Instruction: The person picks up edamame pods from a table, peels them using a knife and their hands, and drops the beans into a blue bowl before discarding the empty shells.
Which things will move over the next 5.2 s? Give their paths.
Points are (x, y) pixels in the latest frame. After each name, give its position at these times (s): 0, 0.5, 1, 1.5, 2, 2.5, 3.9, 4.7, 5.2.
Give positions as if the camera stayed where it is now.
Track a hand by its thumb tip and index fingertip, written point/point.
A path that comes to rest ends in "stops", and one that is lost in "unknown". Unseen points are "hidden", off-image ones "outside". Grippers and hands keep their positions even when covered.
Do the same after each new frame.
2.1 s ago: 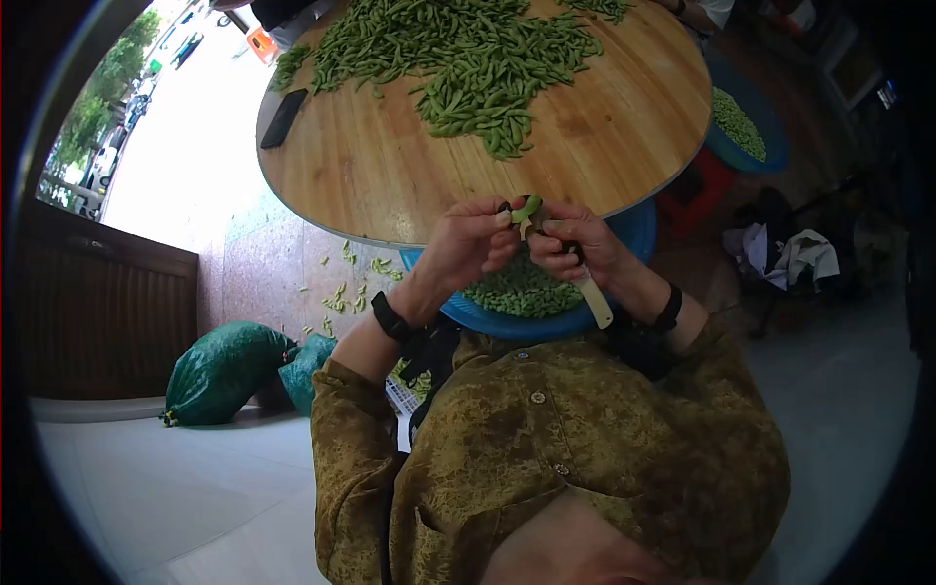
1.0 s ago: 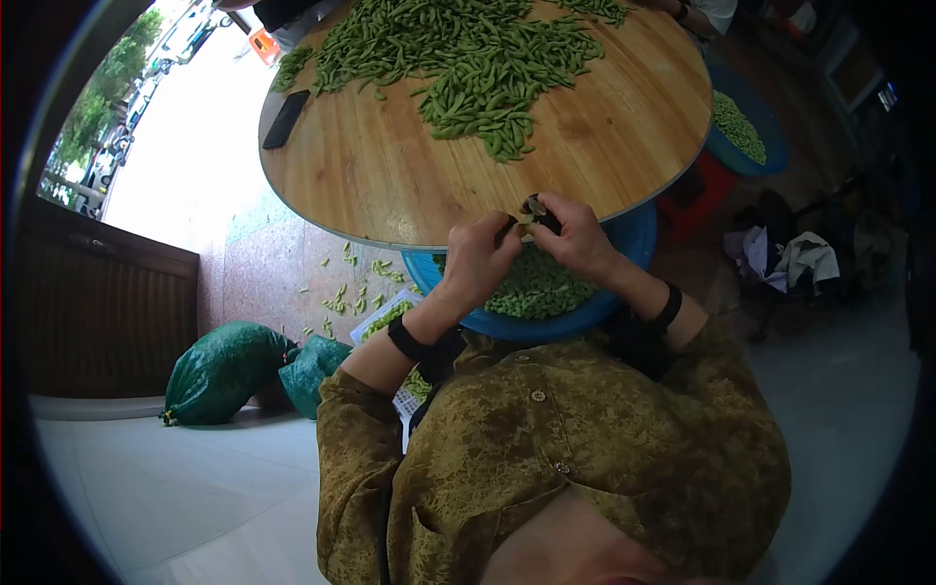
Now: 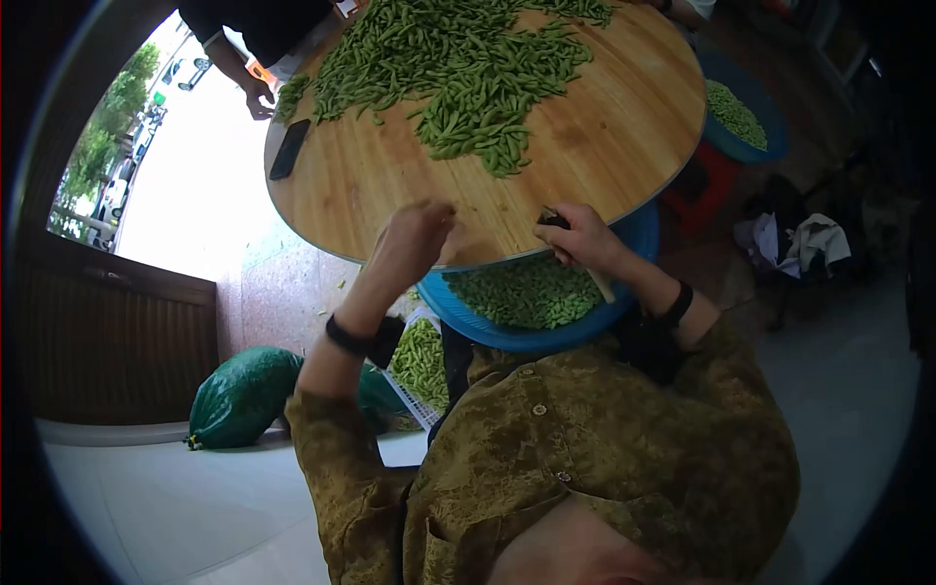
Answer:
small knife with cream handle: (585, 260) (580, 251) (575, 269) (565, 277) (585, 251) (587, 251) (582, 285) (559, 257) (575, 245)
green edamame pod: hidden hidden (519, 199) (514, 216) (538, 186) (538, 187) (530, 222) (544, 259) hidden
left hand: (449, 225)/(446, 214) (493, 167)/(482, 164) (513, 208)/(510, 220) (495, 230)/(490, 236) (356, 228)/(352, 223) (346, 223)/(347, 224) (523, 234)/(519, 238) (538, 271)/(542, 262) (408, 341)/(407, 334)
right hand: (541, 232)/(547, 239) (551, 205)/(541, 206) (544, 216)/(525, 215) (535, 227)/(514, 220) (561, 195)/(534, 181) (561, 198)/(534, 181) (555, 234)/(536, 232) (549, 262)/(550, 241) (562, 251)/(562, 242)

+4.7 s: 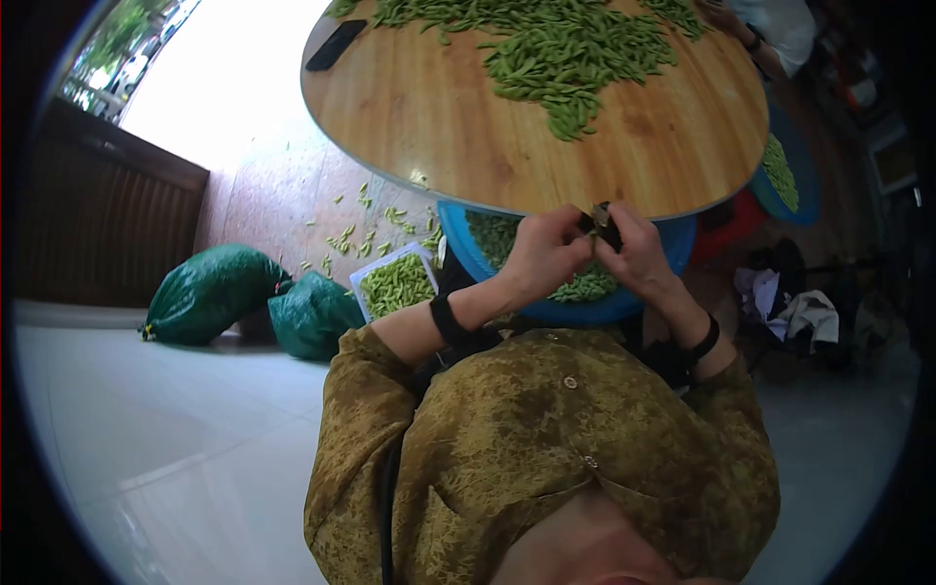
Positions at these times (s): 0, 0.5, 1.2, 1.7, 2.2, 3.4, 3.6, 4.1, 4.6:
small knife with cream handle: (610, 234) (626, 228) (637, 246) (624, 235) (628, 247) (631, 247) (633, 241) (626, 210) (617, 240)
green edamame pod: hidden hidden hidden (600, 151) (602, 160) (599, 161) (597, 170) (603, 217) (600, 236)
left hand: (584, 241)/(590, 233) (420, 273)/(421, 265) (537, 93)/(528, 89) (589, 148)/(584, 157) (586, 160)/(590, 165) (583, 153)/(586, 173) (588, 170)/(587, 187) (596, 222)/(589, 225) (596, 241)/(595, 233)
right hand: (598, 236)/(605, 216) (612, 229)/(614, 221) (620, 197)/(605, 192) (619, 177)/(601, 169) (621, 188)/(604, 178) (622, 186)/(610, 186) (610, 189)/(608, 188) (612, 216)/(624, 204) (606, 244)/(620, 231)

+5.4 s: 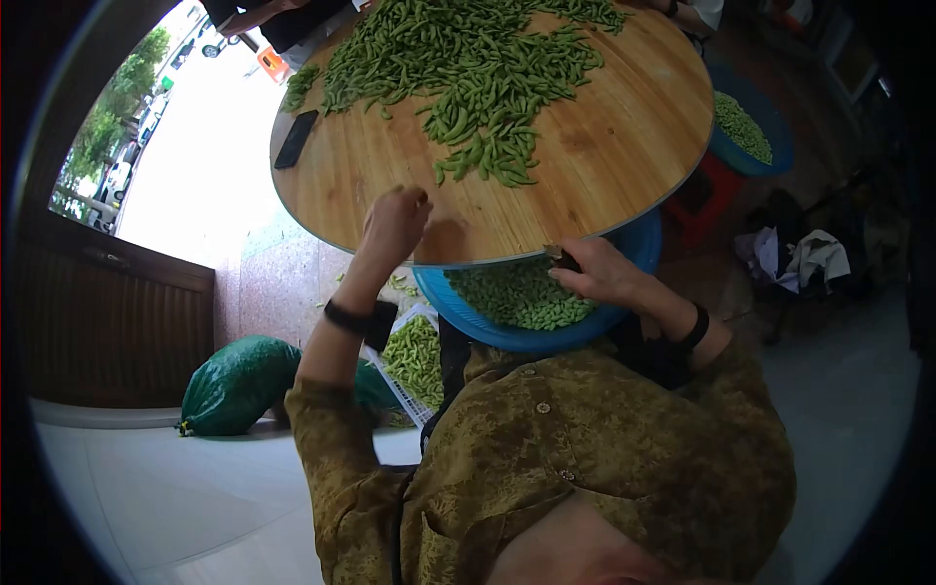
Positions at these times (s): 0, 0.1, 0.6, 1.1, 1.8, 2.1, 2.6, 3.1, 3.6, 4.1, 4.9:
small knife with cream handle: (567, 262) (567, 260) (577, 277) (579, 278) (609, 286) (608, 286) (600, 289) (600, 288) (580, 250) (581, 256) (575, 273)
green edamame pod: hidden hidden (493, 209) (524, 221) (556, 237) (558, 237) (550, 238) (550, 239) (552, 248) hidden hidden
left hand: (428, 207)/(422, 203) (436, 178)/(425, 175) (490, 213)/(491, 218) (520, 225)/(522, 223) (552, 240)/(549, 237) (548, 245)/(547, 233) (542, 243)/(543, 243) (539, 240)/(544, 234) (546, 247)/(548, 250) (420, 260)/(411, 255) (516, 214)/(519, 216)
right hand: (557, 277)/(560, 263) (551, 274)/(556, 266) (550, 236)/(543, 246) (550, 243)/(528, 234) (575, 254)/(566, 255) (577, 247)/(559, 244) (570, 252)/(545, 239) (569, 258)/(546, 231) (563, 263)/(563, 254) (563, 267)/(564, 268) (546, 223)/(531, 229)

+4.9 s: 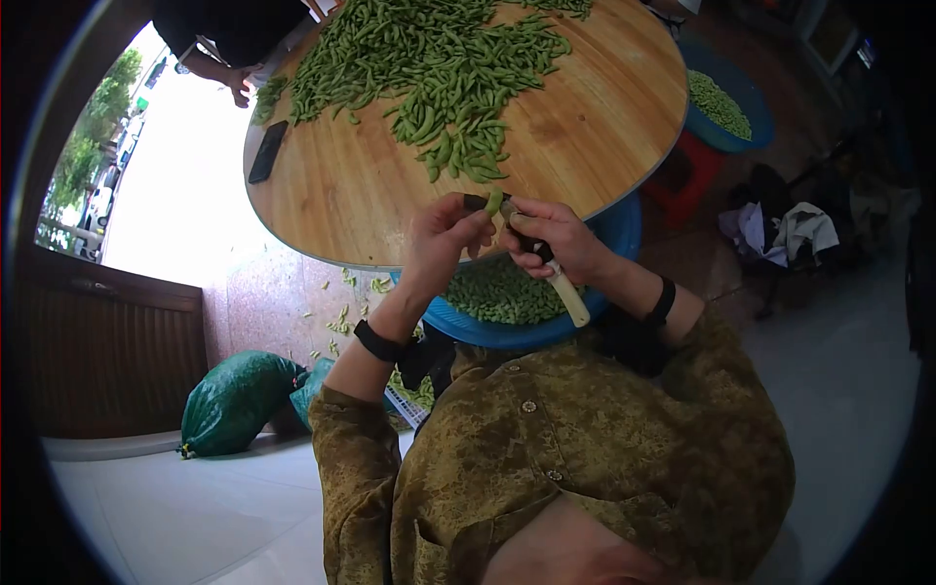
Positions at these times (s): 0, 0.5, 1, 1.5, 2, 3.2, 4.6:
small knife with cream handle: (550, 266) (560, 271) (564, 273) (569, 271) (563, 273) (556, 159) (556, 270)
left hand: (485, 211)/(489, 213) (489, 216)/(494, 219) (488, 225)/(490, 222) (497, 220)/(501, 224) (491, 213)/(497, 228) (434, 164)/(418, 163) (489, 219)/(489, 211)
right hand: (516, 218)/(501, 225) (528, 230)/(496, 209) (531, 227)/(505, 224) (537, 217)/(506, 205) (532, 225)/(518, 227) (555, 164)/(559, 149) (520, 230)/(495, 224)

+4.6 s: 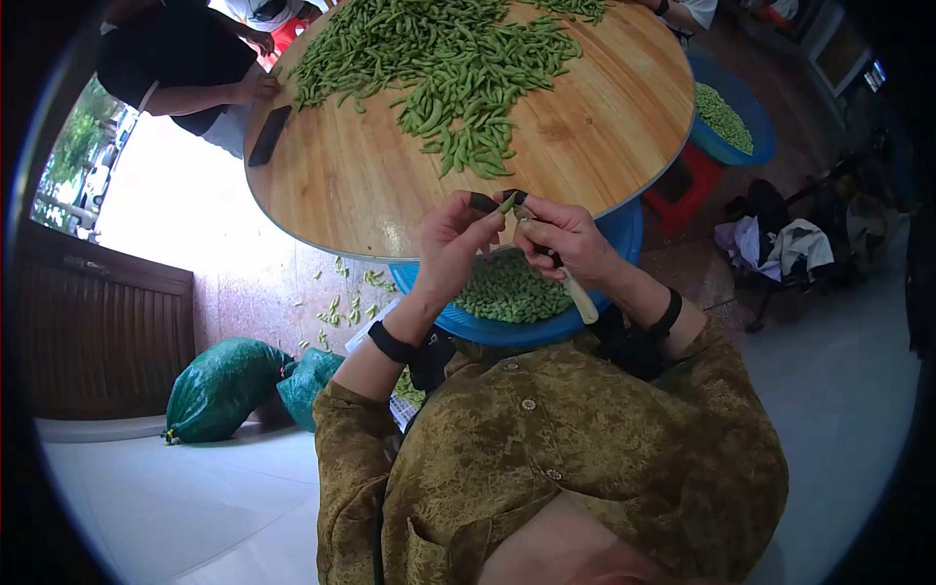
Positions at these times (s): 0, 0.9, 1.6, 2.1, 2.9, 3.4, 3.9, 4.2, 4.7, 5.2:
small knife with cream handle: (560, 269) (578, 275) (538, 233) (547, 246) (619, 256) (724, 436) (589, 236) (559, 262) (556, 265) (591, 276)
green edamame pod: (506, 205) (515, 214) (519, 222) (524, 236) (431, 246) hidden hidden hidden hidden hidden
green edamame pod: hidden hidden hidden hidden hidden hidden hidden (505, 201) (503, 201) (534, 235)
left hand: (496, 215)/(496, 207) (509, 226)/(500, 233) (512, 212)/(525, 211) (522, 232)/(534, 228) (427, 261)/(425, 251) (435, 170)/(426, 169) (458, 175)/(458, 176) (494, 208)/(498, 207) (494, 211)/(495, 204) (519, 227)/(525, 229)
right hand: (527, 228)/(502, 220) (545, 221)/(520, 216) (538, 245)/(533, 234) (543, 259)/(534, 247) (613, 200)/(581, 182) unknown

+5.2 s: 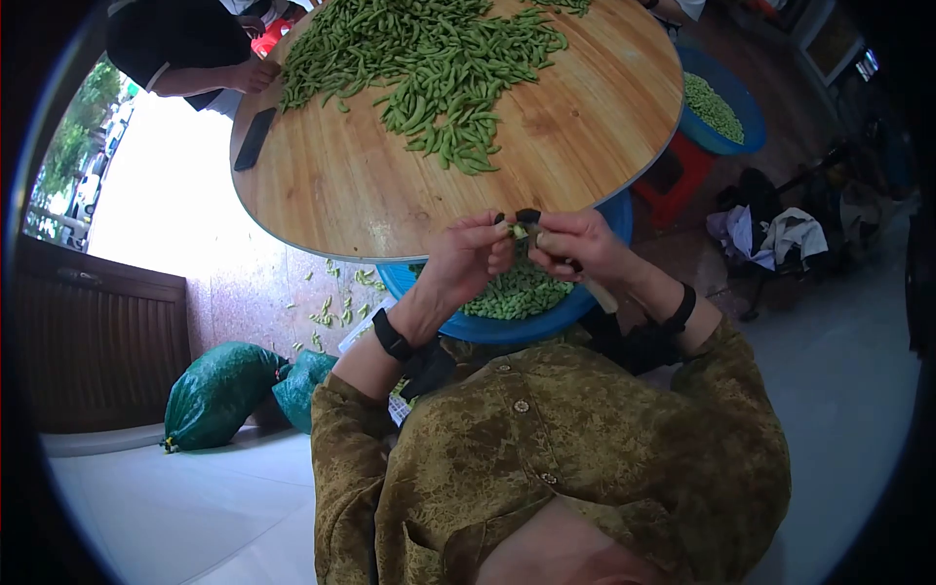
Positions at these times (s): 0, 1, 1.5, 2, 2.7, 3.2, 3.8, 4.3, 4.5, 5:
small knife with cream handle: (579, 272) (566, 278) (562, 259) (549, 263) (543, 266) (552, 269) (548, 273) (543, 251) (549, 248) (566, 275)
green edamame pod: hidden hidden hidden (492, 194) (485, 206) (485, 205) (494, 217) (506, 232) (512, 233) (500, 228)
left hand: (504, 224)/(510, 225) (392, 163)/(388, 166) (415, 130)/(408, 126) (477, 207)/(483, 202) (472, 216)/(479, 211) (482, 215)/(484, 211) (491, 225)/(489, 227) (498, 228)/(507, 229) (501, 228)/(507, 229) (499, 237)/(504, 223)
right hand: (547, 237)/(515, 229) (515, 251)/(511, 251) (533, 216)/(516, 209) (519, 211)/(501, 213) (511, 213)/(490, 214) (524, 223)/(508, 221) (515, 236)/(492, 227) (522, 248)/(510, 241) (527, 248)/(515, 244) (531, 228)/(515, 233)

